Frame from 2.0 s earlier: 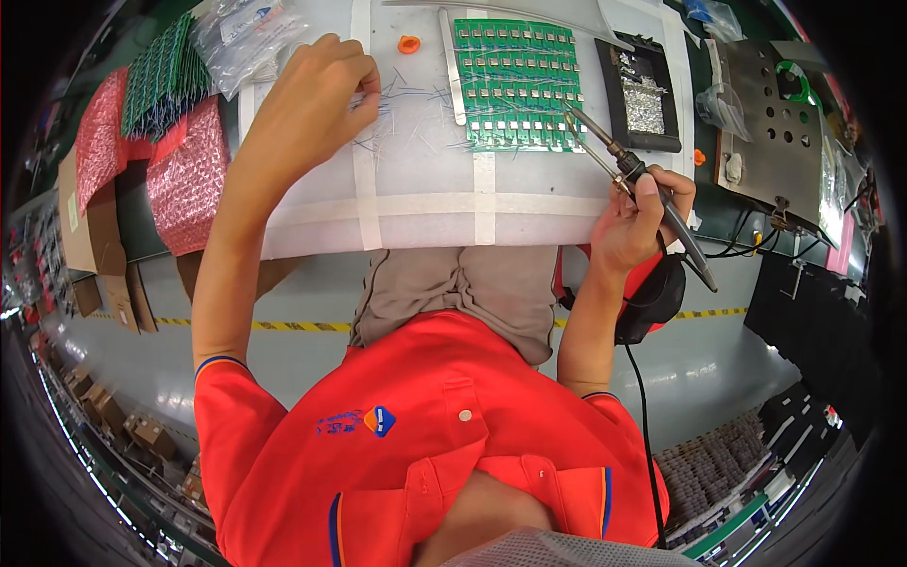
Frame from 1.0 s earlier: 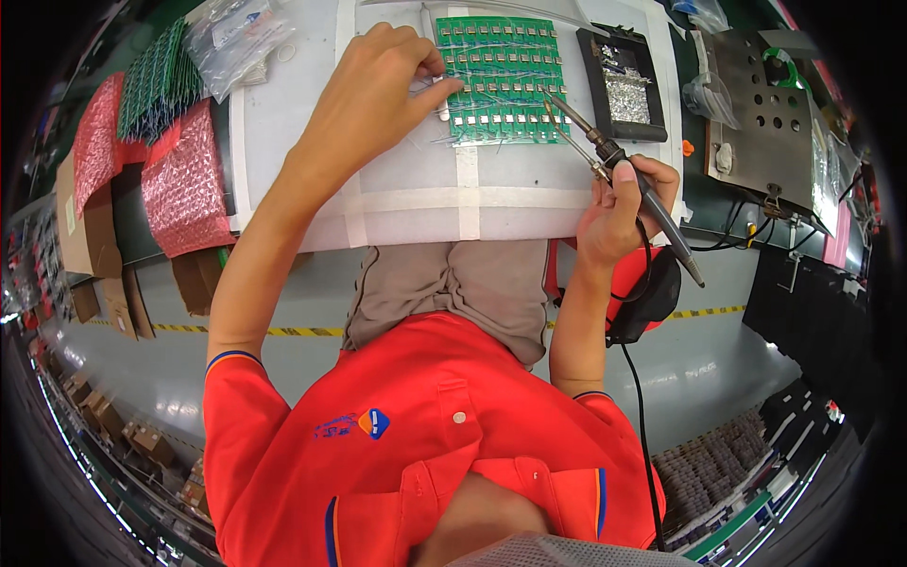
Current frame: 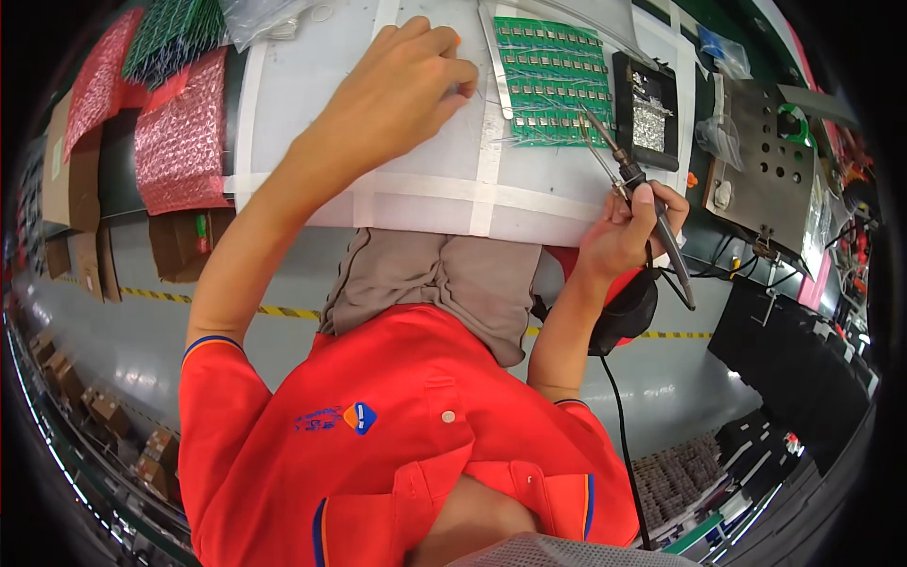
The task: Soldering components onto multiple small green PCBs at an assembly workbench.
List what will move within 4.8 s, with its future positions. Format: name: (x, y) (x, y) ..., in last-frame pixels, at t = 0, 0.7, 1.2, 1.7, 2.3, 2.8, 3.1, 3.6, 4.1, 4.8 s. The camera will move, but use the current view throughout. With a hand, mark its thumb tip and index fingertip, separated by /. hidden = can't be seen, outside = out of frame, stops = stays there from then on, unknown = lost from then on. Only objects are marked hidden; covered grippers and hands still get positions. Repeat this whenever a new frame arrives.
soldering iron with solder feed tube: (635, 179) (634, 180) (630, 177) (628, 176) (628, 177) (626, 179) (627, 179) (627, 178) (624, 178) (618, 189)
metal tweezers: (495, 61) (495, 61) (495, 61) (495, 61) (495, 61) (495, 61) (502, 45) (478, 38) stops
left hand: (463, 99)/(463, 83) (500, 83)/(474, 69) (441, 89)/(435, 82) (465, 90)/(455, 88) (490, 105)/(490, 94) (499, 137)/(508, 131) (498, 137)/(509, 133) (468, 139)/(480, 135) (457, 125)/(469, 120) (441, 101)/(443, 96)
right hand: (646, 188)/(655, 190) (645, 188)/(653, 190) (640, 186)/(651, 186) (638, 186)/(649, 188) (637, 187)/(648, 188) (634, 187)/(648, 188) (635, 186)/(648, 189) (636, 187)/(647, 189) (635, 190)/(645, 189) (619, 185)/(628, 187)

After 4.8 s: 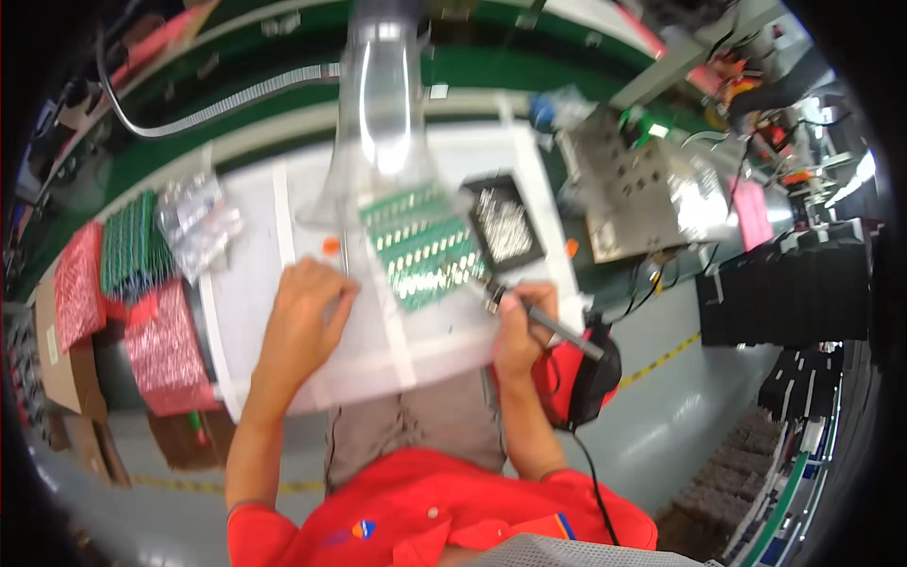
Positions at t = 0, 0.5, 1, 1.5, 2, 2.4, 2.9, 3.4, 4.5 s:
soldering iron with solder feed tube: (510, 301) (514, 291) (523, 291) (511, 290) (513, 287) (514, 288) (504, 312) (492, 316) (512, 300)
left hand: (347, 298)/(347, 295) (359, 287)/(359, 282) (360, 287)/(356, 284) (401, 307)/(402, 300) (390, 305)/(394, 298) (405, 301)/(406, 293) (417, 291)/(413, 291) (415, 290)/(412, 287) (330, 274)/(326, 271)
right hand: (509, 297)/(518, 294) (511, 288)/(523, 284) (523, 283)/(532, 281) (522, 295)/(531, 286) (525, 294)/(535, 285) (525, 296)/(536, 288) (516, 314)/(528, 310) (498, 319)/(513, 316) (524, 302)/(534, 298)

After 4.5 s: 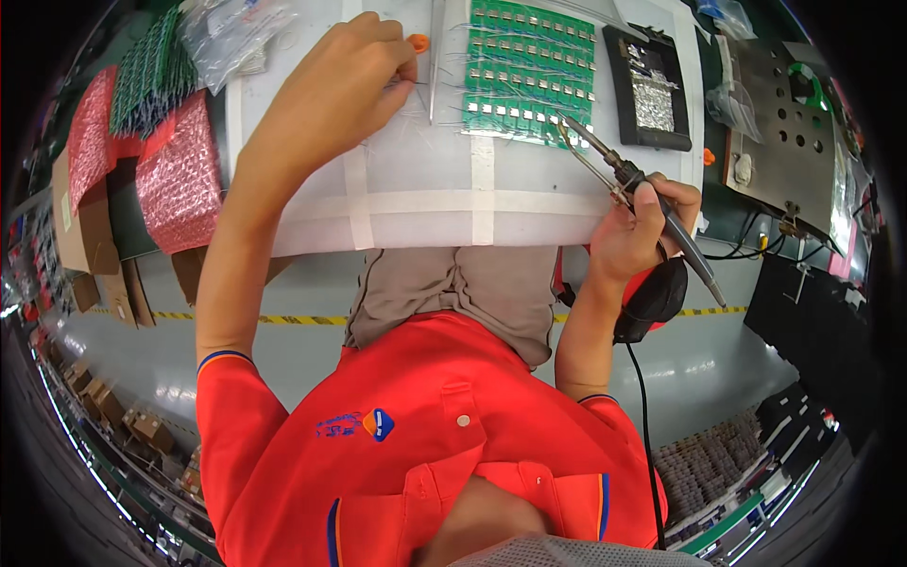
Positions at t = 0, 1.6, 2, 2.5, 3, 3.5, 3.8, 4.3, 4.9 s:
soldering iron with solder feed tube: (632, 177) (593, 133) (613, 139) (633, 193) (616, 189) (632, 190) (629, 177) (592, 134) (587, 129)
left hand: (401, 77)/(397, 72) (535, 171)/(530, 158) (541, 181)/(543, 165) (521, 134)/(520, 128) (519, 128)/(518, 123) (516, 130)/(514, 122) (515, 147)/(506, 137) (524, 170)/(522, 162) (521, 169)/(517, 164)
right hand: (646, 185)/(658, 186) (546, 185)/(605, 131) (561, 179)/(620, 139) (644, 195)/(656, 196) (625, 190)/(642, 197) (643, 199)/(653, 195) (640, 193)/(653, 186) (554, 182)/(604, 137) (548, 173)/(598, 130)

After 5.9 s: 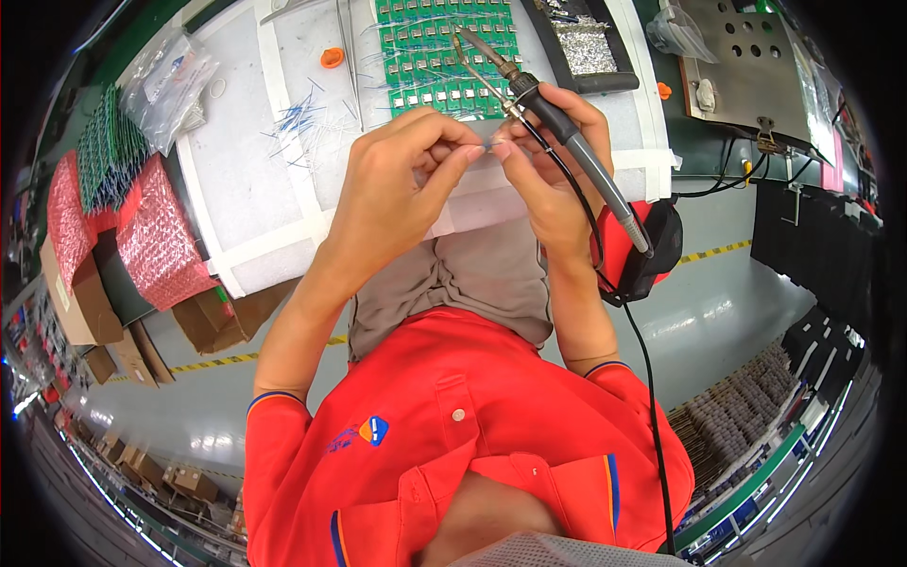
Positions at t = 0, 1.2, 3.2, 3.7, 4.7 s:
soldering iron with solder feed tube: (527, 89) (580, 152) (587, 147) (594, 147) (541, 95)
short thin blue wire: (488, 149) (488, 117) (487, 112) hidden hidden
left hand: (472, 152)/(468, 144) (469, 114)/(463, 111) (469, 105)/(465, 100) (453, 99)/(449, 93) (480, 157)/(473, 150)
right hand: (496, 147)/(538, 90) (589, 153)/(607, 159) (598, 146)/(613, 149) (606, 150)/(618, 149) (502, 153)/(550, 92)

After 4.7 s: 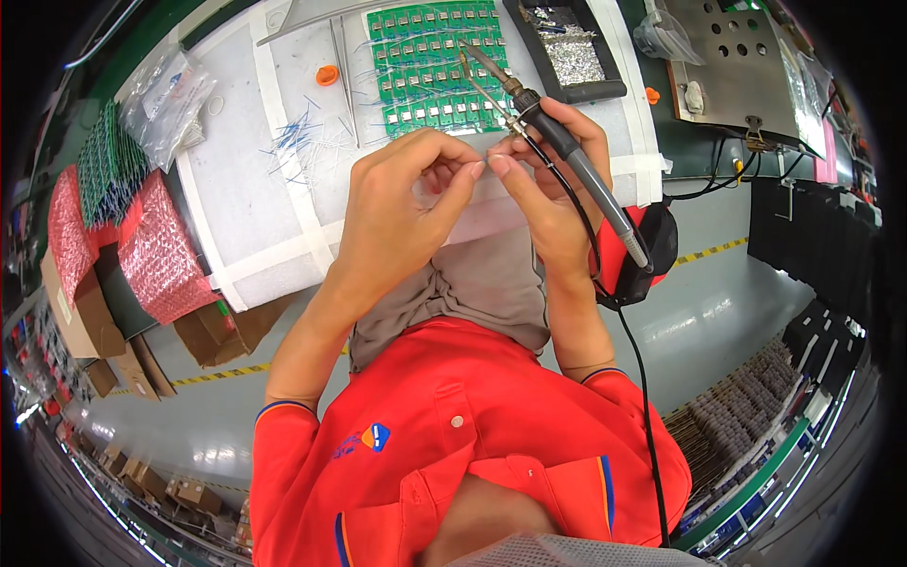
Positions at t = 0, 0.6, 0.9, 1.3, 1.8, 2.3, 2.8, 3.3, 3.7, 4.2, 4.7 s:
soldering iron with solder feed tube: (531, 106) (530, 105) (587, 129) (612, 153) (641, 136) (593, 157) (587, 157) (600, 155) (651, 139) (623, 145) (607, 145)
short thin blue wire: (485, 160) (492, 163) (497, 142) (494, 121) (502, 120) (499, 122) (499, 120) (500, 115) (497, 115) stops
left hand: (474, 169)/(467, 164) (476, 166)/(469, 160) (472, 148)/(467, 144) (474, 124)/(471, 119) (479, 121)/(477, 116) (480, 115)/(475, 112) (481, 113)/(474, 110) (480, 112)/(476, 107) (477, 113)/(476, 109) (477, 111)/(476, 107) (474, 110)/(468, 106)
right hand: (495, 165)/(540, 103) (500, 163)/(542, 101) (580, 149)/(601, 125) (632, 158)/(641, 153) (658, 147)/(655, 136) (607, 162)/(621, 160) (602, 161)/(616, 162) (618, 158)/(629, 157) (679, 164)/(662, 134) (644, 152)/(645, 145) (626, 145)/(636, 148)

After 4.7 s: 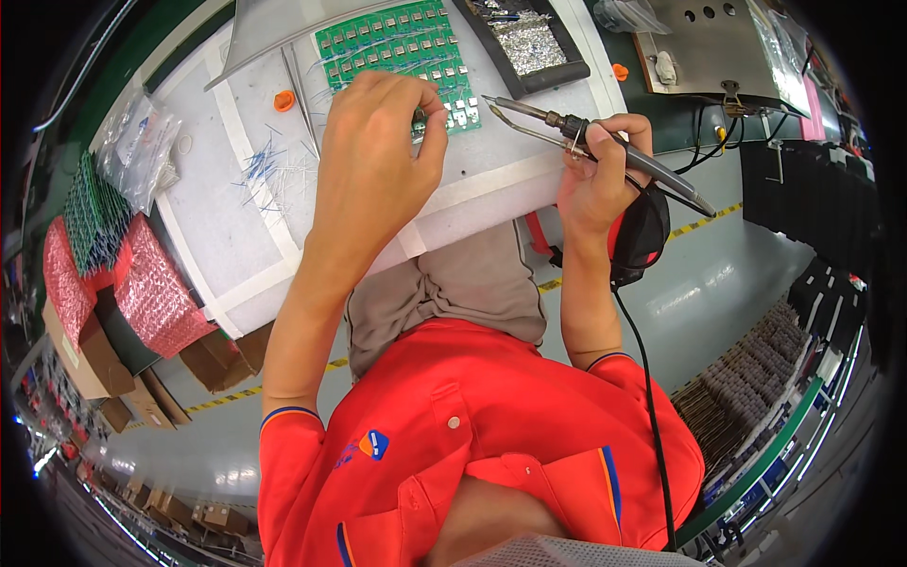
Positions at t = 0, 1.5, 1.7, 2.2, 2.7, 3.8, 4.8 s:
soldering iron with solder feed tube: (577, 130) (586, 126) (579, 137) (558, 150) (560, 148) (560, 145) (576, 138)
left hand: (433, 114)/(426, 112) (438, 123)/(436, 114) (426, 115)/(420, 111) (429, 129)/(424, 125) (428, 128)/(424, 125) (428, 124)/(425, 122) (451, 132)/(451, 122)
right hand: (597, 128)/(607, 130) (606, 126)/(613, 133) (601, 134)/(611, 138) (576, 149)/(592, 153) (576, 148)/(591, 151) (574, 145)/(590, 144) (595, 140)/(608, 135)

